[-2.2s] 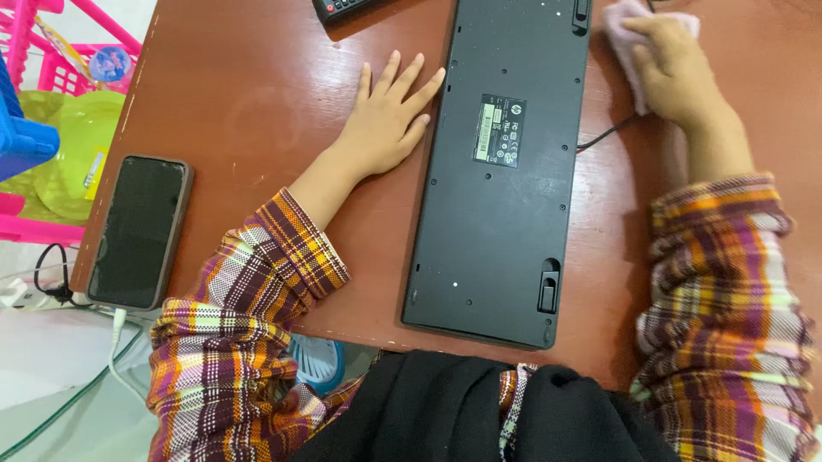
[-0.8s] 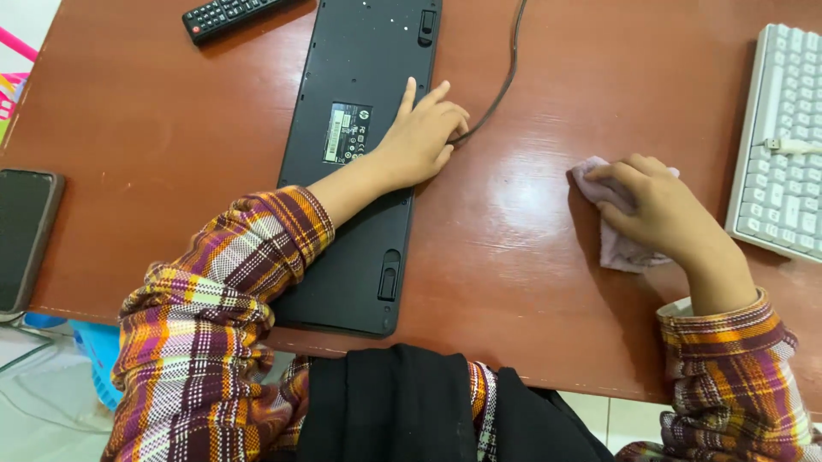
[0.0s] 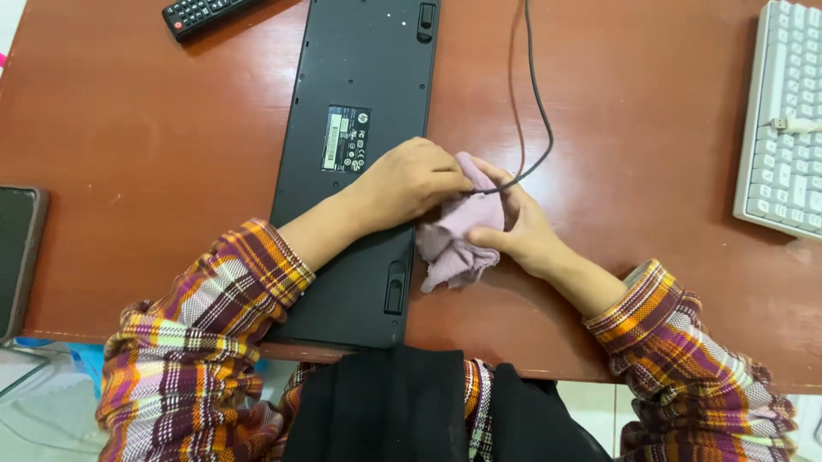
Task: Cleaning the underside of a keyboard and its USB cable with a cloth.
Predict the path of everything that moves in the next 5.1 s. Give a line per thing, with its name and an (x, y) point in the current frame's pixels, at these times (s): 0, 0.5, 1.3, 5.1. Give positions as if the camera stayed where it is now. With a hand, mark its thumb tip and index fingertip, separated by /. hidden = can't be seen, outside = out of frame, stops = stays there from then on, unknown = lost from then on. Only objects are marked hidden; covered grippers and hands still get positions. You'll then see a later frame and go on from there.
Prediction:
pink cleaning cloth: (460, 231) (572, 189) (568, 215) (681, 302)
black USB keyboard cable: (546, 148) (508, 182) (537, 229) (520, 211)
left hand: (443, 197)/(471, 186) (451, 193)/(460, 189) (481, 213)/(503, 206) unknown
right hand: (468, 233)/(469, 161) (596, 137)/(577, 121) (603, 174)/(569, 148) (682, 300)/(651, 263)

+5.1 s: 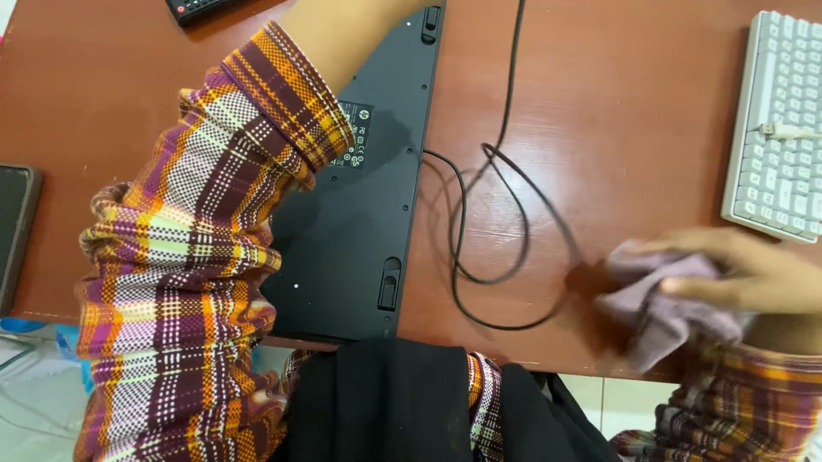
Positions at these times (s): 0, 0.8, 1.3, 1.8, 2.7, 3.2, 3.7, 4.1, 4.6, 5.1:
pink cleaning cloth: (664, 298) (526, 169) (529, 171) (516, 154) (538, 105) (560, 94) (643, 86) (604, 103) (653, 93) (598, 101)
black USB keyboard cable: (514, 205) (553, 255) (536, 243) (535, 274) (532, 232) (518, 187) (469, 198) (472, 197) (466, 188) (466, 211)
right hand: (665, 295)/(636, 260) (522, 142)/(517, 120) (531, 125)/(517, 112) (515, 119)/(502, 110) (548, 76)/(551, 55) (595, 45)/(581, 32) (695, 38)/(682, 24) (650, 54)/(643, 44) (732, 41)/(717, 31) (639, 55)/(643, 30)

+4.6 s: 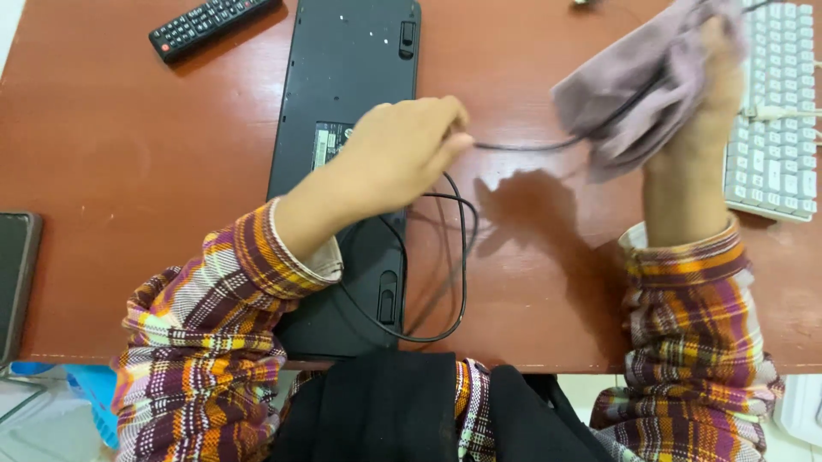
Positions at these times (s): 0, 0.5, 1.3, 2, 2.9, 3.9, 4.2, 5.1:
pink cleaning cloth: (638, 92) (581, 105) (643, 86) (550, 150) (617, 96) (535, 140) (560, 121) (564, 123)
black USB keyboard cable: (456, 199) (455, 224) (435, 166) (455, 231) (433, 209) (452, 203) (449, 191) (447, 186)
left hand: (471, 139)/(461, 129) (526, 128)/(524, 124) (352, 110)/(333, 79) (490, 163)/(466, 168) (443, 148)/(429, 149) (452, 156)/(480, 134) (445, 148)/(477, 118) (448, 158)/(471, 134)
right hand: (714, 36)/(699, 26) (619, 59)/(621, 32) (718, 23)/(703, 31) (576, 112)/(589, 79) (682, 49)/(675, 37) (563, 98)/(570, 71) (608, 78)/(598, 53) (626, 82)/(596, 67)

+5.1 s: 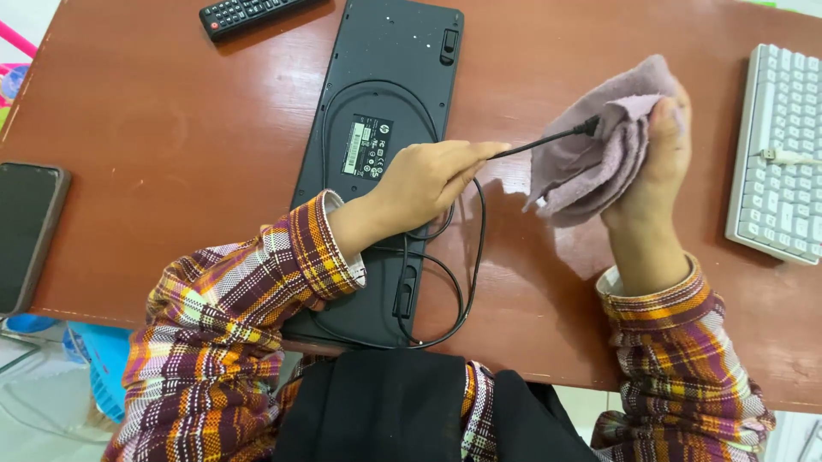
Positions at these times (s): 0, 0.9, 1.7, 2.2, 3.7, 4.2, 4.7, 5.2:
pink cleaning cloth: (597, 144) (538, 203) (605, 199) (548, 214) (575, 207) (585, 212) (591, 204) (540, 226)
black USB keyboard cable: (475, 193) (479, 203) (481, 205) (483, 206) (482, 216) (483, 214) (483, 208) (482, 218)
left hand: (481, 165)/(507, 144) (484, 187)/(510, 166) (486, 190)/(515, 166) (491, 185)/(519, 157) (489, 213)/(517, 198) (492, 199)/(514, 185) (490, 189)/(510, 171) (495, 213)/(515, 194)
right hand: (665, 110)/(634, 93) (599, 178)/(564, 160) (680, 183)/(649, 162) (601, 197)/(570, 159) (640, 159)/(608, 163) (657, 158)/(612, 168) (658, 153)/(619, 154) (586, 200)/(547, 175)

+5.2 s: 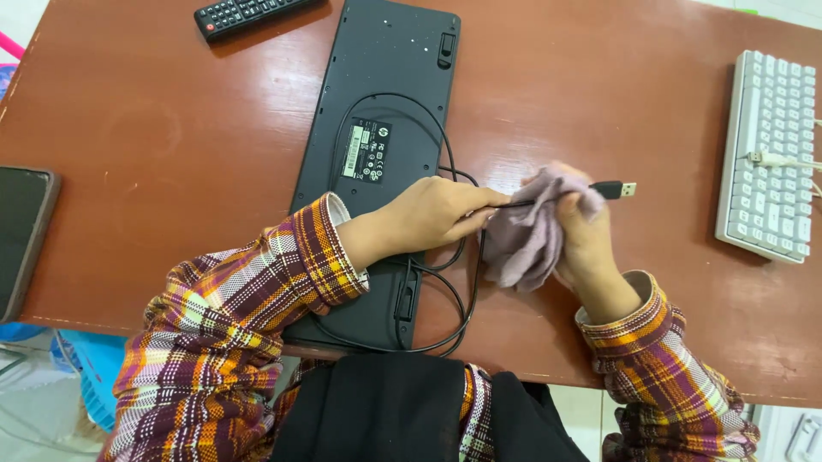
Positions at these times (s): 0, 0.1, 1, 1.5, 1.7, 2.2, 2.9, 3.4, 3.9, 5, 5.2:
pink cleaning cloth: (533, 228) (552, 216) (533, 233) (530, 233) (556, 222) (548, 225) (529, 237) (566, 219) (553, 221) (569, 220) (540, 234)
left hand: (488, 216)/(507, 197) (491, 217)/(513, 197) (488, 216)/(511, 198) (485, 241)/(503, 230) (490, 231)/(514, 213) (489, 231)/(511, 215) (484, 226)/(502, 214) (486, 224)/(507, 209) (489, 224)/(507, 207) (488, 224)/(503, 214) (482, 230)/(495, 220)
right hand: (577, 203)/(540, 178) (607, 189)/(565, 166) (582, 192)/(546, 179) (571, 203)/(548, 185) (607, 191)/(576, 169) (602, 188)/(566, 171) (583, 195)/(546, 182) (629, 185)/(578, 173) (604, 188)/(569, 167) (624, 196)/(595, 167) (564, 210)/(547, 194)

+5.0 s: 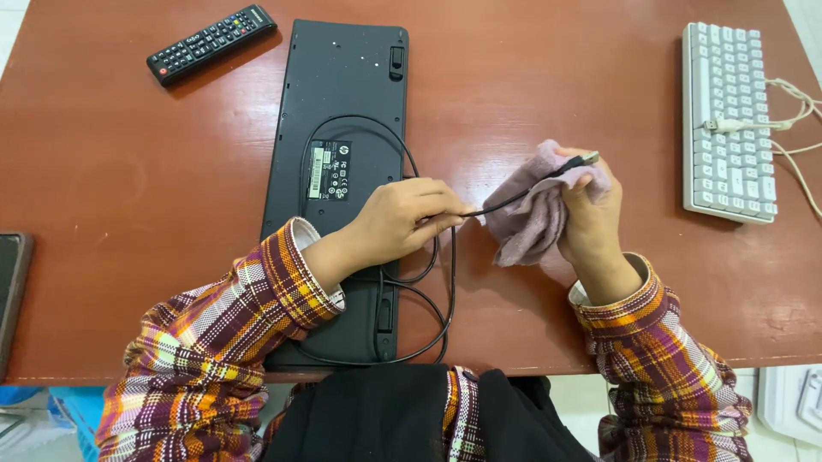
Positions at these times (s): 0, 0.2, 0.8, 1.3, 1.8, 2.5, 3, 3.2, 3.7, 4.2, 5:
pink cleaning cloth: (537, 208) (511, 226) (522, 212) (506, 228) (535, 199) (497, 233) (507, 232) (539, 211) (510, 228) (504, 233) (524, 221)
left hand: (458, 222)/(471, 210) (454, 228)/(465, 217) (458, 216)/(455, 215) (460, 222)/(456, 218) (461, 223)/(455, 216) (460, 228)/(457, 228) (456, 218)/(460, 236) (456, 216)/(460, 233) (456, 217)/(457, 230) (459, 218)/(455, 227) (464, 227)/(452, 225)
right hand: (584, 179)/(556, 154) (530, 199)/(514, 185) (536, 205)/(531, 175) (521, 212)/(514, 187) (563, 192)/(554, 157) (509, 232)/(498, 210) (531, 223)/(511, 202) (573, 209)/(543, 187) (531, 219)/(514, 198) (520, 220)/(511, 197) (549, 212)/(542, 186)

